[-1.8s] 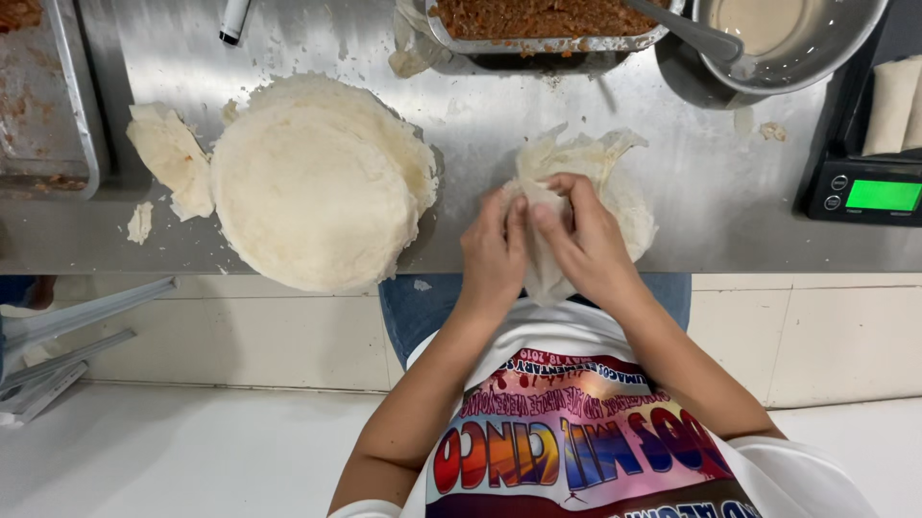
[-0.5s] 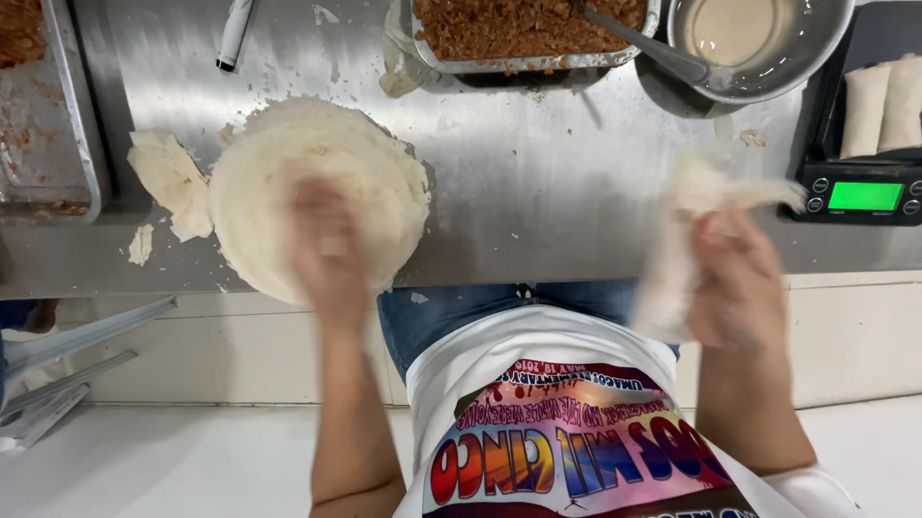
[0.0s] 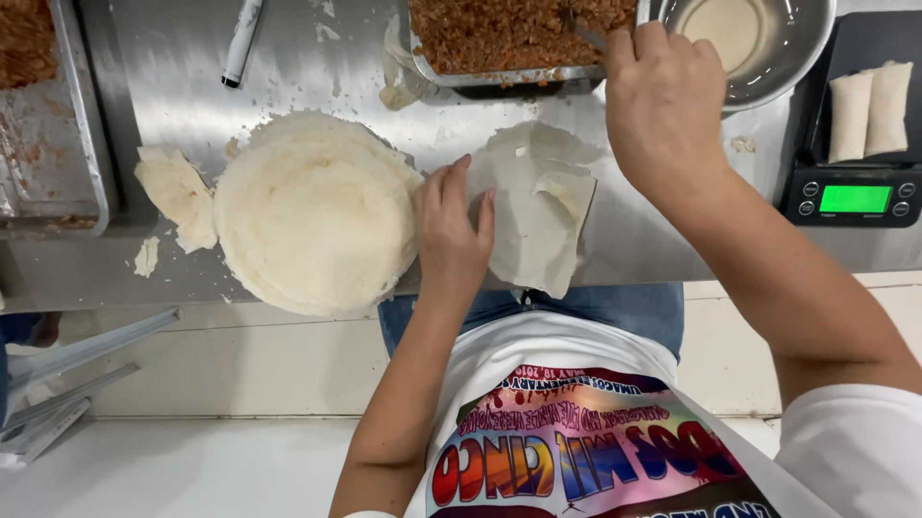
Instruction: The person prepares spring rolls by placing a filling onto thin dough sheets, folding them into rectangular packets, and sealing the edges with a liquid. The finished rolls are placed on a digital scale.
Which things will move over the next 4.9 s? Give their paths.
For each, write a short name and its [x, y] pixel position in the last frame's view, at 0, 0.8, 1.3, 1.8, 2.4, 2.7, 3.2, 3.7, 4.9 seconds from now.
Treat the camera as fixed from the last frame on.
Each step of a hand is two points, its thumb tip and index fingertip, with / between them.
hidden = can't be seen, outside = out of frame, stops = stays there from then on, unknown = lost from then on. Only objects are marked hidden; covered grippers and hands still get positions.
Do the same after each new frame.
metal fork: [605, 43] [616, 38] [633, 85] [594, 222] [607, 68] [616, 93] stops
thin dough wrapper / spring roll: [533, 206] [557, 199] [537, 194] [537, 194] [537, 197] [530, 203] [526, 197] [509, 199] [523, 212]
left hand: [486, 191]/[469, 160] [641, 318]/[662, 281] [499, 215]/[500, 204] [526, 279]/[522, 270] [510, 227]/[503, 230] [512, 263]/[502, 249] [541, 236]/[539, 229] [518, 247]/[521, 235] [514, 247]/[525, 244]
right hand: [654, 87]/[633, 70] [677, 34]/[647, 26] [670, 79]/[652, 68] [651, 222]/[622, 219] [624, 93]/[622, 110] [523, 252]/[528, 248] [558, 220]/[585, 197] [526, 237]/[518, 231] [530, 253]/[527, 250]

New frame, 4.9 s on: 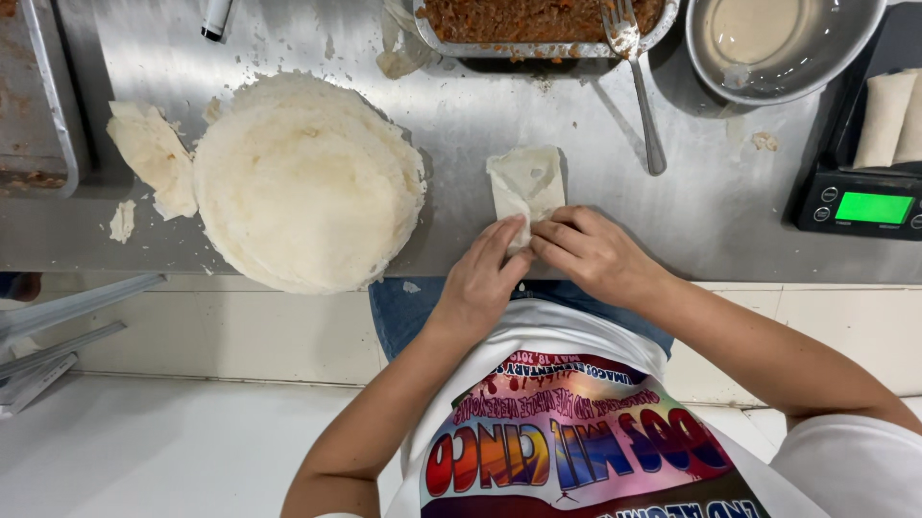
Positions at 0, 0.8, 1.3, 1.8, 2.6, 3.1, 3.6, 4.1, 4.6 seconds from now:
thin dough wrapper / spring roll: [527, 201] [531, 201] [529, 197] [528, 192] [518, 186] [561, 209] [566, 213] [532, 209] [540, 211]
left hand: [516, 240]/[528, 236] [523, 220]/[517, 219] [521, 226]/[519, 202] [521, 215]/[524, 206] [515, 199]/[502, 179] [565, 207]/[575, 179] [559, 206]/[583, 189] [525, 195]/[538, 162] [502, 202]/[498, 182]
right hand: [531, 245]/[529, 241] [533, 224]/[538, 221] [535, 225]/[530, 215] [539, 214]/[532, 207] [527, 189]/[512, 177] [589, 227]/[569, 205] [742, 107]/[770, 85] [566, 201]/[521, 182] [553, 218]/[553, 224]

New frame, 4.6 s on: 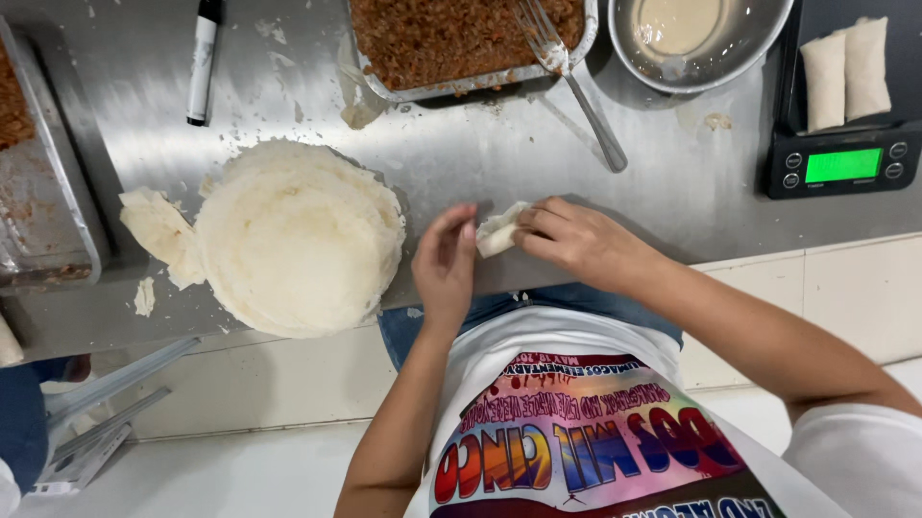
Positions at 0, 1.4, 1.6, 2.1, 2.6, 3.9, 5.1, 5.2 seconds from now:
metal fork: [575, 89] [575, 89] [575, 89] [575, 89] [551, 69] [526, 30] [529, 135] [539, 194]
thin dough wrapper / spring roll: [503, 230] [661, 218] outside [918, 55] hidden hidden hidden hidden
thin dough wrapper / spring roll: hidden hidden hidden hidden [279, 245] [505, 222] [486, 194] [486, 194]
left hand: [472, 226]/[465, 208] [605, 252]/[605, 218] [581, 244]/[589, 225] [498, 268]/[504, 252] [401, 260]/[339, 237] [460, 227]/[463, 208] [486, 277]/[488, 268] [489, 279]/[489, 272]
right hand: [519, 234]/[520, 239] [691, 232]/[683, 218] outside [695, 168]/[691, 169] [470, 106]/[489, 129] [576, 10]/[531, 21] [578, 123]/[561, 115] [606, 173]/[568, 192]

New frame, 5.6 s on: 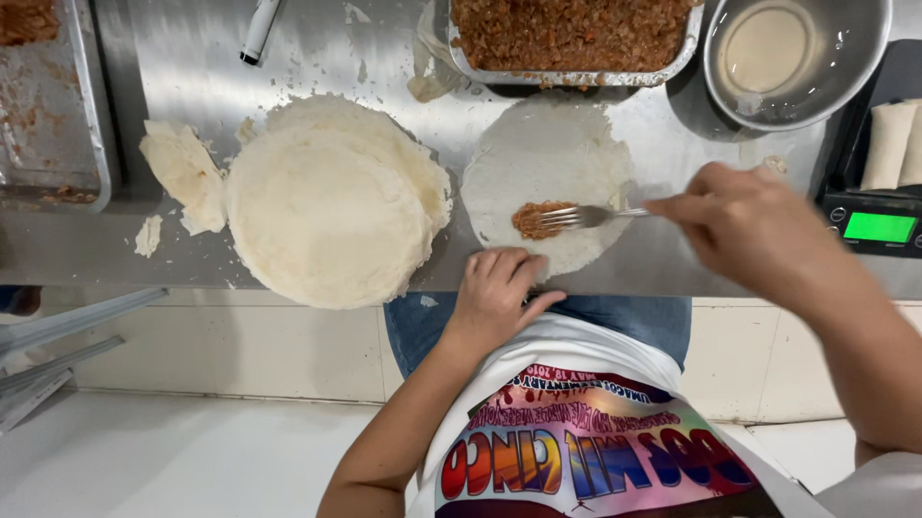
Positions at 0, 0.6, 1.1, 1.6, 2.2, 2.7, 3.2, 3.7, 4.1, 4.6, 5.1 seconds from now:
metal fork: [622, 214] [673, 77] stops
thin dough wrapper / spring roll: [549, 187] [548, 197] [552, 206] [556, 208] [565, 217] [561, 209] [554, 207] [545, 208] [549, 225] [575, 225] [577, 226]
left hand: [565, 294]/[542, 265] [528, 227]/[513, 209] [528, 275]/[522, 249] [506, 229]/[516, 210] [518, 282]/[514, 270] [525, 218]/[506, 240] [571, 246]/[572, 246] [523, 274]/[529, 253] [530, 277]/[541, 279] [573, 271]/[566, 272] [567, 267]/[568, 265]
right hand: [679, 217]/[645, 202] [531, 259]/[532, 233] [554, 271]/[553, 239] [535, 266]/[528, 254] [579, 274]/[573, 267] [597, 217]/[598, 209] [605, 250]/[606, 250] [553, 248]/[548, 240] [569, 260]/[552, 257] [585, 272]/[566, 264] [584, 256]/[575, 260]

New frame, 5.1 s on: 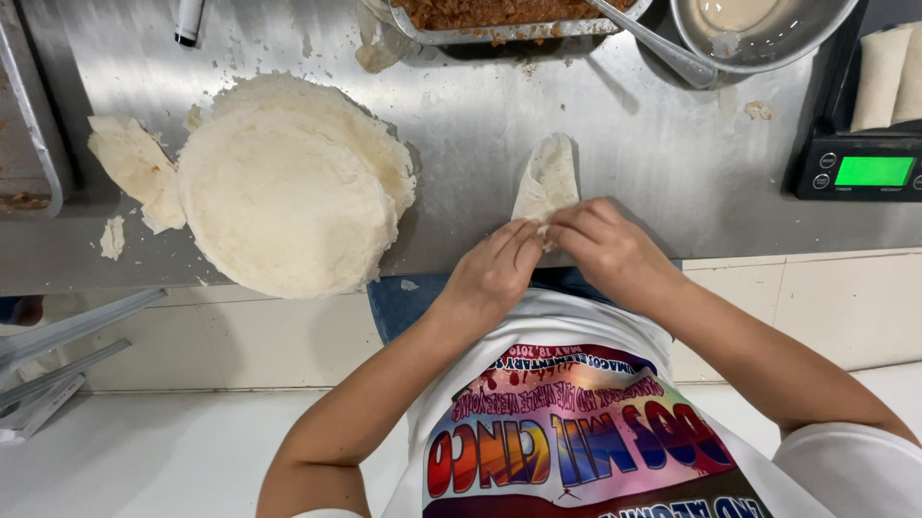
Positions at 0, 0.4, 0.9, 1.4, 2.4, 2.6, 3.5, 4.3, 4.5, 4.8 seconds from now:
thin dough wrapper / spring roll: [546, 199] [546, 188] [541, 182] [536, 179] [559, 204] [548, 198] [513, 202] [509, 217] [529, 237] [543, 225]
left hand: [538, 243]/[540, 240] [534, 219]/[525, 195] [528, 204]/[517, 200] [528, 191]/[513, 176] [557, 194]/[568, 177] [542, 189]/[558, 167] [479, 216]/[476, 197] [506, 251]/[501, 215] [509, 242]/[523, 210] [527, 229]/[534, 201]
right hand: [556, 230]/[547, 234] [553, 218]/[553, 214] [561, 180]/[558, 183] [547, 192]/[530, 179] [714, 75]/[758, 68] [723, 135]/[729, 95] [534, 212]/[526, 211] [529, 223]/[522, 219] [546, 219]/[535, 204] [556, 234]/[553, 209]

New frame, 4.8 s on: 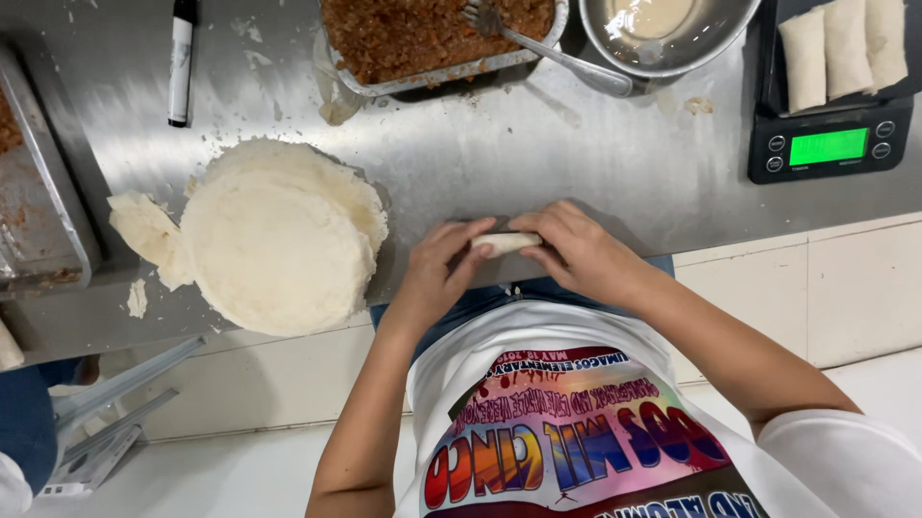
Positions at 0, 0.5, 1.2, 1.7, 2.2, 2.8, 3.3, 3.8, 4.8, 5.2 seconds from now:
thin dough wrapper / spring roll: [506, 243] [637, 193] [911, 30] [899, 46] hidden hidden hidden hidden hidden hidden
thin dough wrapper: hidden hidden hidden hidden [268, 243] [475, 236] [492, 228] [516, 215] [535, 210] [541, 243]
bunch of round dough sheets: [281, 239] [281, 239] [281, 239] [281, 239] [281, 239] [480, 238] [487, 244] [508, 249] [321, 235] [275, 240]
left hand: [491, 248]/[495, 222] [518, 208]/[544, 207] [534, 239]/[541, 228] [528, 248]/[537, 235] [334, 266]/[328, 259] [414, 293]/[416, 287] [421, 301]/[406, 279] [440, 268]/[438, 255] [242, 225]/[230, 222] [419, 257]/[473, 223]
right hand: [520, 250]/[513, 227] [663, 208]/[664, 196] outside [851, 94]/[872, 49] [591, 178]/[590, 134] [423, 334]/[419, 270] [488, 256]/[492, 247] [522, 241]/[519, 230] [582, 189]/[597, 198] [523, 240]/[503, 201]

